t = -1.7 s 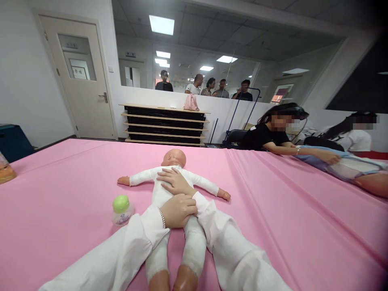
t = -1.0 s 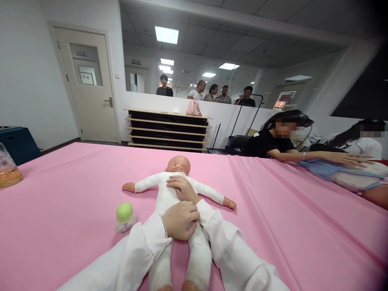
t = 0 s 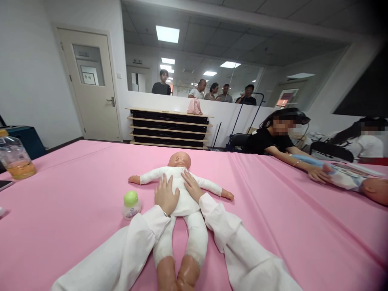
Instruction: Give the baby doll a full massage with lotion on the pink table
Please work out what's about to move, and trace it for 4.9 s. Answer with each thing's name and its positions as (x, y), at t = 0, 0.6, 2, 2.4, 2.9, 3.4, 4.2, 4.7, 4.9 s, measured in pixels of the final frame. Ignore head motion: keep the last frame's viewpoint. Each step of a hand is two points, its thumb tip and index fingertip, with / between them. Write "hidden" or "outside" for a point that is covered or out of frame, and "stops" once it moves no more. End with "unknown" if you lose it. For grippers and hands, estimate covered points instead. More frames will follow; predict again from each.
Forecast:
left hand: (176, 188)/(171, 177) (182, 174)/(181, 162) (149, 182)/(144, 171) (156, 212)/(164, 204) (162, 221)/(170, 208) (165, 244)/(175, 238) (168, 240)/(176, 226) (167, 237)/(176, 220) (168, 242)/(180, 232)
right hand: (184, 183)/(180, 174) (186, 178)/(187, 170) (219, 196)/(219, 185) (199, 220)/(191, 214) (193, 219)/(185, 213) (192, 247)/(179, 239) (198, 225)/(186, 228) (194, 230)/(184, 223) (194, 246)/(182, 239)

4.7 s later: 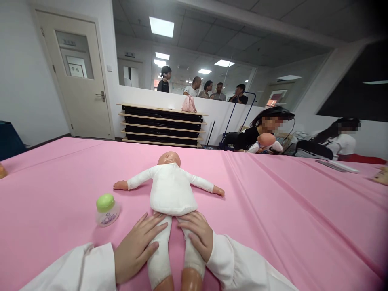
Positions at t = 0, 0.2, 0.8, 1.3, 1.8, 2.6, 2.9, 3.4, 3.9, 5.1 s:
left hand: (158, 243)/(168, 224) (159, 250)/(172, 238) (156, 242)/(168, 226) (158, 277)/(173, 267) (157, 243)/(169, 226) (157, 242)/(169, 227) (156, 271)/(171, 261) (158, 245)/(169, 227) (160, 290)/(177, 269) (160, 272)/(173, 264)
right hand: (188, 235)/(177, 227) (187, 252)/(174, 245) (190, 231)/(179, 228) (189, 283)/(171, 264) (186, 244)/(176, 235) (188, 240)/(177, 231) (188, 285)/(171, 269) (188, 246)/(176, 236) outside/(168, 272) (189, 280)/(171, 269)

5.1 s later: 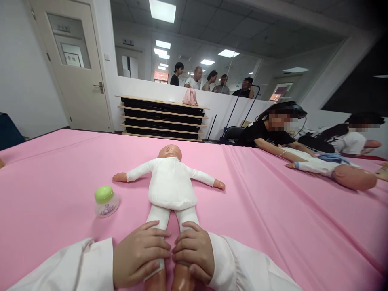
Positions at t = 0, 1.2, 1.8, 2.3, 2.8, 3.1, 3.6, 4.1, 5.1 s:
left hand: (159, 263)/(173, 255) (168, 223)/(180, 218) (167, 188)/(168, 194) (167, 189)/(169, 193) (168, 184)/(168, 182) (165, 184)/(165, 188) (166, 181)/(166, 184) (170, 175)/(169, 177) (167, 183)/(169, 182)
right hand: (189, 271)/(171, 259) (186, 213)/(178, 207) (178, 192)/(175, 192) (178, 192)/(177, 193) (177, 185)/(175, 182) (177, 188)/(175, 188) (178, 184)/(176, 187) (174, 178)/(173, 174) (176, 187)/(174, 185)

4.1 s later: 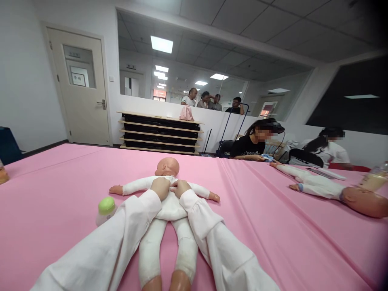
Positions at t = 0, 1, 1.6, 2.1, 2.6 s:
left hand: (167, 186)/(167, 189) (165, 194)/(166, 194) (166, 209)/(166, 212) (164, 200)/(166, 204) (164, 204)/(167, 207)
right hand: (171, 190)/(170, 186) (173, 198)/(171, 196) (177, 212)/(174, 211) (170, 181)/(171, 175) (168, 159)/(177, 166)

